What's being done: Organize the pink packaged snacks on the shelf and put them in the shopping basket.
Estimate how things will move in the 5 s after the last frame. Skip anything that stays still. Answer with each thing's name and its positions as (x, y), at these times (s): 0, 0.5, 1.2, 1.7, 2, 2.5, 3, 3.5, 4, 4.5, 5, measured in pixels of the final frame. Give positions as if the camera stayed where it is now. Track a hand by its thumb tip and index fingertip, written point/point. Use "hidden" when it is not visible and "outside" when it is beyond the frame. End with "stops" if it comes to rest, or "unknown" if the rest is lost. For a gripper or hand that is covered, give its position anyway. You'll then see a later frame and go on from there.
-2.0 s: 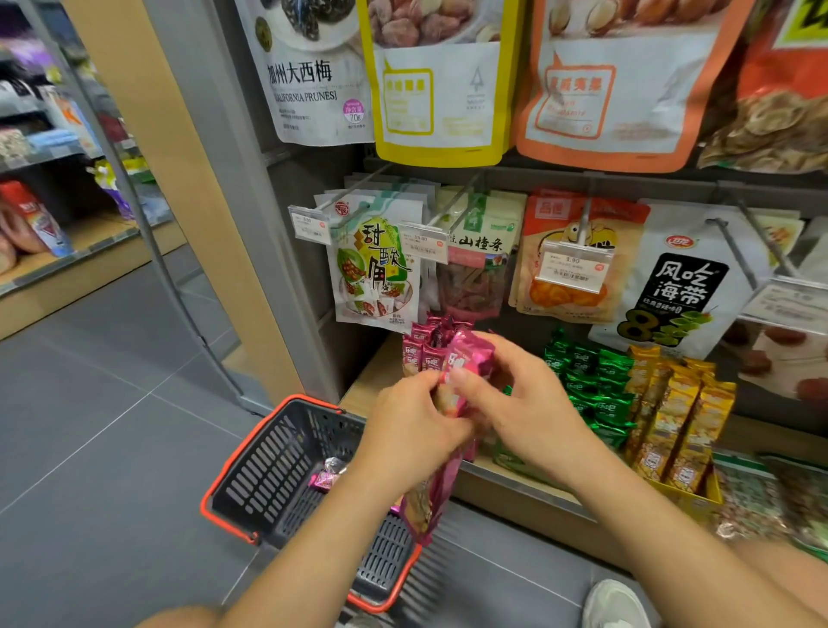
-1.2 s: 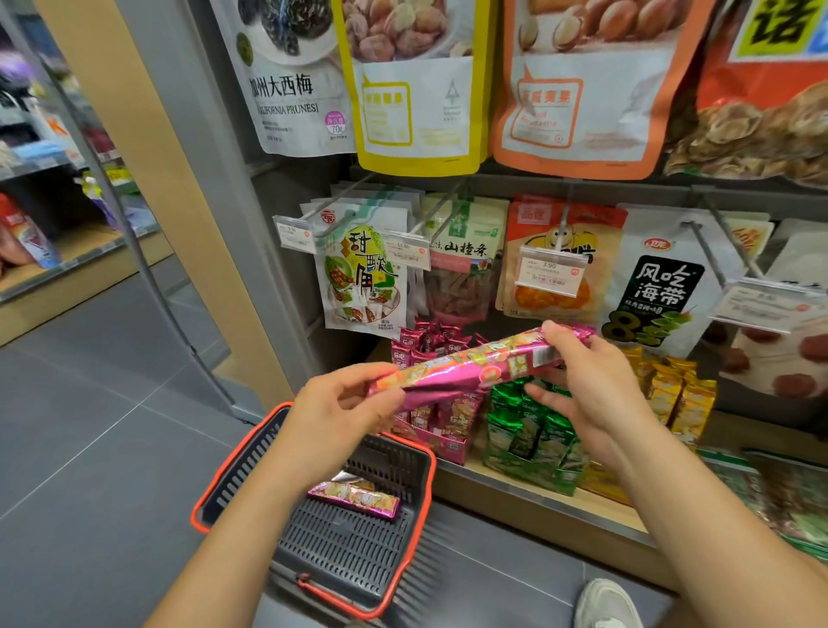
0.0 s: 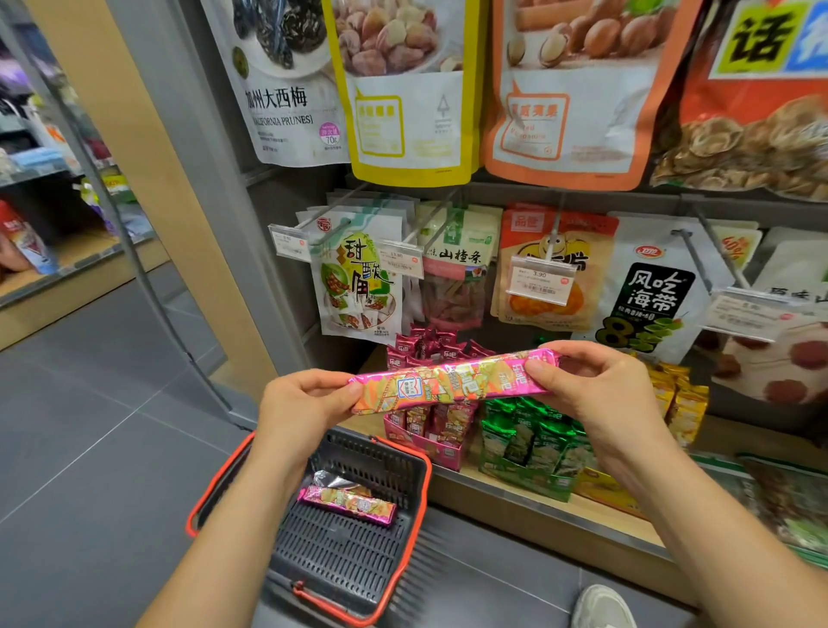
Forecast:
long pink snack packet: (450, 381) (496, 403) (564, 320) (504, 314) (485, 312) (463, 337) (448, 388) hidden hidden hidden hidden
long pink snack packet: hidden hidden hidden hidden hidden hidden (423, 384) (404, 340) (404, 385) (413, 451) (413, 438)
left hand: (359, 388)/(358, 382) (427, 429)/(423, 430) (444, 385)/(461, 353) (441, 364)/(456, 335) (442, 374)/(455, 358) (429, 380)/(451, 370) (413, 363)/(433, 353) (382, 322)/(400, 301) (378, 304)/(386, 290) (325, 345)/(343, 343) (353, 341)/(358, 342)
right hand: (524, 365)/(533, 349) (547, 357)/(565, 359) (602, 323)/(598, 306) (523, 318)/(524, 287) (502, 311)/(511, 287) (474, 319)/(472, 299) (450, 371)/(452, 365) (446, 363)/(448, 367) (401, 342)/(385, 358) (397, 395)/(377, 453) (389, 418)/(406, 446)

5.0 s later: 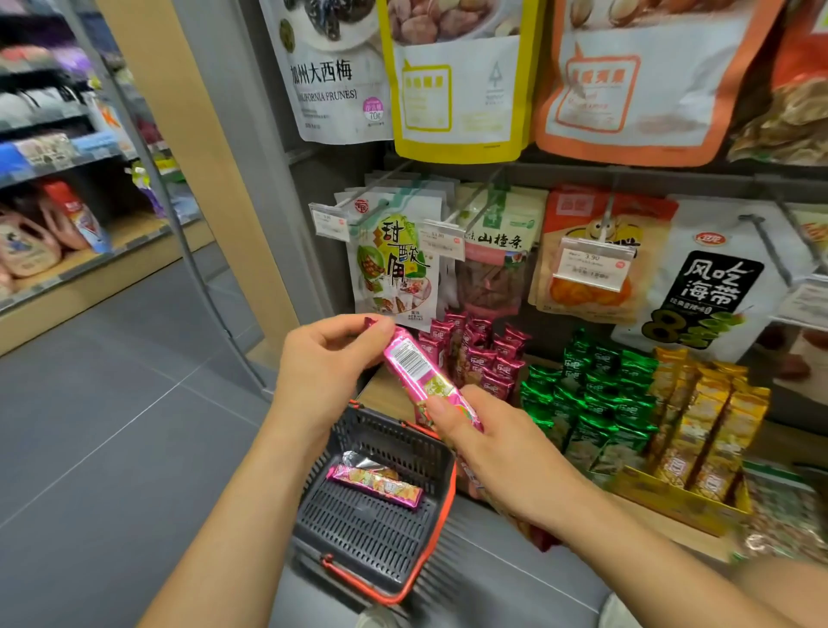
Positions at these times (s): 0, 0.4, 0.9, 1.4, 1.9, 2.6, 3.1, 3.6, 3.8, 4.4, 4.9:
long pink snack packet: (453, 421) (429, 414) (436, 409) (454, 447) (489, 378) (452, 364) (456, 365) (454, 370) (464, 377) (464, 434) (492, 382)
left hand: (394, 320)/(399, 321) (365, 302)/(371, 297) (420, 329)/(428, 337) (489, 416)/(485, 386) (465, 441)/(459, 420) (346, 340)/(370, 350) (353, 361)/(361, 330) (359, 365)/(351, 362) (384, 379)/(398, 370) (463, 419)/(481, 388) (428, 424)/(453, 412)
right hand: (430, 399)/(445, 429) (415, 399)/(402, 384) (437, 374)/(406, 356) (453, 379)/(459, 355) (544, 322)/(537, 315) (536, 346)/(522, 351) (526, 367)/(530, 343) (536, 356)/(529, 339) (539, 350)/(532, 337) (472, 402)/(466, 368) (512, 334)/(506, 303)

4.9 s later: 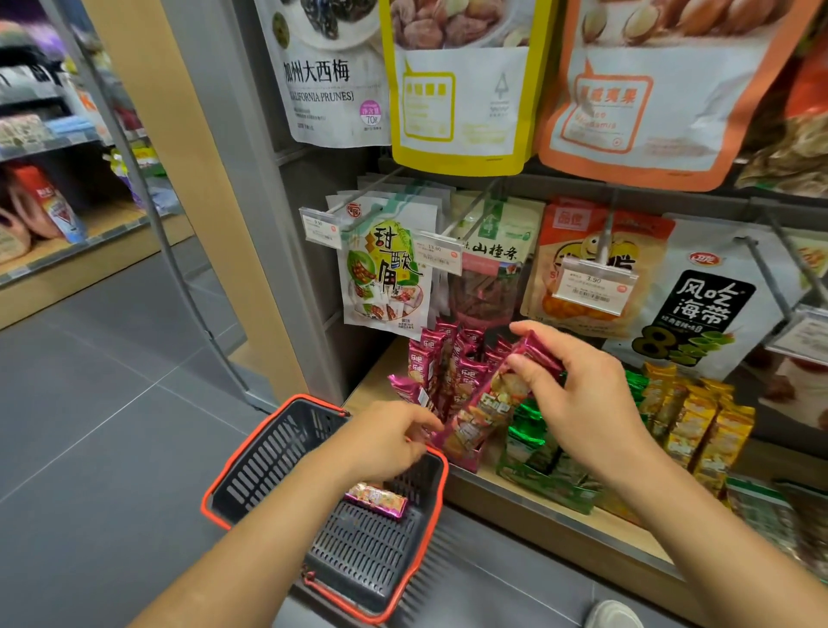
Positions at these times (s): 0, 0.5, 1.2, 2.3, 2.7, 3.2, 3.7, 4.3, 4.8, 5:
long pink snack packet: (488, 405) (458, 378) (458, 396) hidden hidden hidden hidden hidden hidden hidden
long pink snack packet: hidden hidden (419, 367) (485, 478) (480, 474) (444, 428) (456, 431) (415, 437) (415, 460) (417, 480)
left hand: (418, 442)/(443, 429) (407, 398)/(424, 368) (414, 343)/(421, 334) (395, 372)/(433, 355) (392, 402)/(403, 393) (387, 409)/(397, 383) (412, 418)/(422, 399) (441, 420)/(449, 407) (442, 389)/(449, 378) (429, 392)/(437, 394)
right hand: (510, 356)/(504, 323) (459, 352)/(467, 330) (449, 387)/(458, 389) (426, 412)/(428, 431) (424, 470)/(413, 430) (456, 441)/(457, 443) (456, 451)/(447, 420) (436, 446)/(444, 408) (421, 443)/(421, 417) (409, 460)/(406, 422)

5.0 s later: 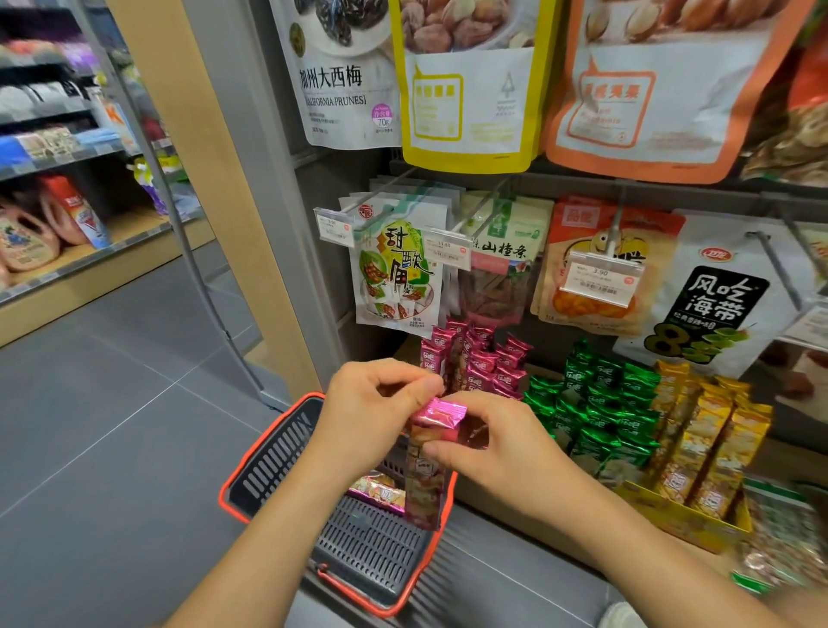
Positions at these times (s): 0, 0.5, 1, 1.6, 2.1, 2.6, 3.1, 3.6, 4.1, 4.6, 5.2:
long pink snack packet: (427, 466) (420, 417) (419, 404) (448, 378) (483, 376) (509, 391) (528, 351) (514, 312) (502, 315) (510, 327) (487, 359)
left hand: (439, 381)/(447, 383) (357, 333)/(362, 344) (367, 361)/(353, 361) (351, 345)/(359, 346) (410, 366)/(420, 377) (474, 392)/(483, 386) (456, 366)/(466, 362) (481, 365)/(487, 355) (465, 339)/(476, 319) (462, 349)/(470, 329) (460, 359)/(474, 339)
right hand: (419, 447)/(416, 411) (414, 454)/(423, 441) (437, 442)/(443, 414) (514, 385)/(498, 353) (574, 341)/(555, 333) (566, 346)/(548, 340) (544, 359)/(542, 320) (524, 318)/(521, 287) (516, 311)/(509, 282) (528, 324)/(519, 303) (494, 348)/(490, 328)

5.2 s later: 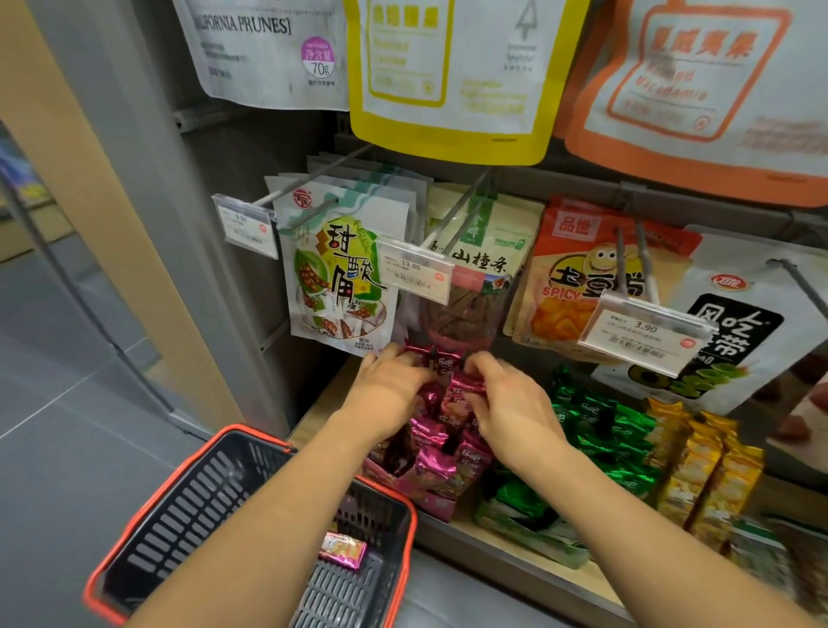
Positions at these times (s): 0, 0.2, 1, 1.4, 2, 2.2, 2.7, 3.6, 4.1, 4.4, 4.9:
long pink snack packet: hidden hidden (418, 393) (354, 414) (344, 515) (352, 519) (342, 536) (313, 516) (344, 499) outside (502, 513)
left hand: (422, 394)/(439, 367) (425, 390)/(432, 370) (411, 348)/(416, 327) (262, 315)/(255, 309) (197, 378)/(216, 413) (225, 395)/(241, 414) (206, 403)/(252, 419) (202, 379)/(232, 372) (338, 442)/(349, 422) (439, 576)/(430, 532) outside/(437, 554)
right hand: (467, 389)/(462, 361) (445, 401)/(448, 402) (466, 398)/(472, 357) (331, 490)/(344, 411) outside/(361, 515) (367, 618)/(382, 506) outside/(366, 507) (371, 611)/(353, 547) (382, 586)/(357, 534) (402, 529)/(376, 485) (567, 410)/(547, 431)

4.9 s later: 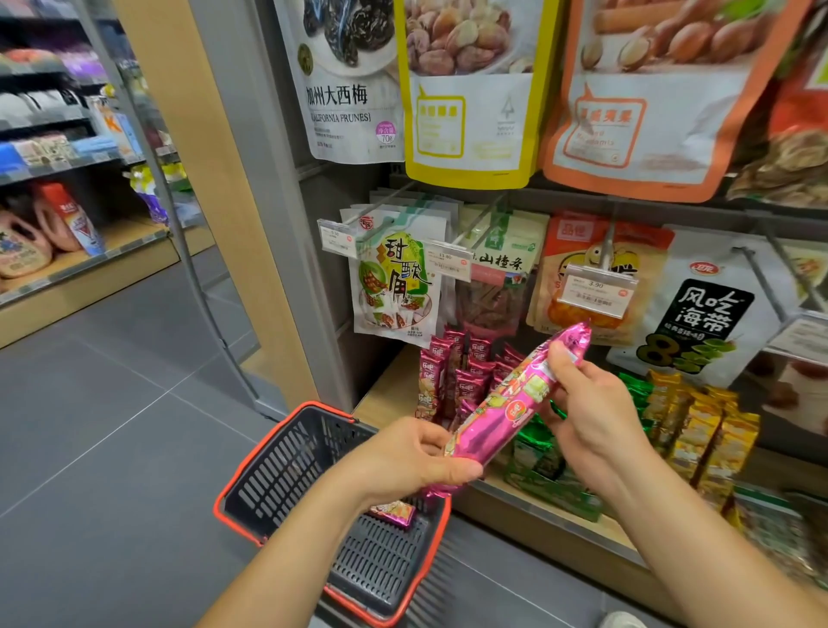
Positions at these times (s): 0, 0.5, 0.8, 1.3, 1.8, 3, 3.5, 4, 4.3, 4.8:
long pink snack packet: (506, 409) (483, 402) (479, 404) (477, 404) (481, 392) (528, 335) (493, 332) (490, 348) (481, 348) hidden
left hand: (490, 473)/(466, 450) (425, 466)/(437, 424) (401, 412)/(402, 369) (385, 375)/(387, 378) (371, 375)/(388, 377) (438, 342)/(451, 346) (476, 377)/(479, 367) (466, 333)/(482, 328) (477, 332)/(485, 328) (471, 337)/(478, 329)
right hand: (548, 343)/(536, 358) (554, 355)/(554, 349) (538, 393)/(533, 397) (545, 396)/(542, 400) (548, 411)/(549, 380) (573, 354)/(556, 317) (512, 334)/(506, 299) (504, 347)/(492, 319) (475, 352)/(487, 338) (445, 373)/(483, 357)

